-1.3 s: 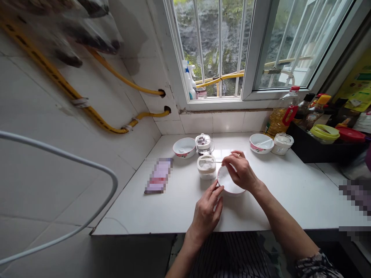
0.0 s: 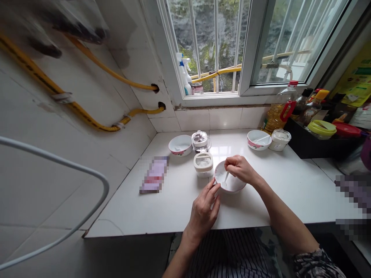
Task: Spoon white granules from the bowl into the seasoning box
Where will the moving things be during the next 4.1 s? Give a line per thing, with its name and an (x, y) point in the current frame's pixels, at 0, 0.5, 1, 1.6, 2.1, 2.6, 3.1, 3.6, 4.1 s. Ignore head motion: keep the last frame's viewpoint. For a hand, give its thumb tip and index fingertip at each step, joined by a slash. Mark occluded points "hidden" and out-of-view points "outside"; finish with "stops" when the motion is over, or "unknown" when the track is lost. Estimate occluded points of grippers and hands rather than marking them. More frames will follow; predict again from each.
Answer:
small white plastic spoon: (226, 178) (230, 167) (211, 161) (236, 167) (234, 172) (231, 169) (222, 161) (213, 158) (218, 159)
right hand: (230, 168)/(230, 172) (238, 158)/(235, 160) (220, 162)/(217, 164) (241, 160)/(239, 165) (238, 163)/(236, 168) (238, 159)/(236, 162) (233, 156)/(231, 156) (223, 158)/(221, 159) (230, 158)/(227, 160)

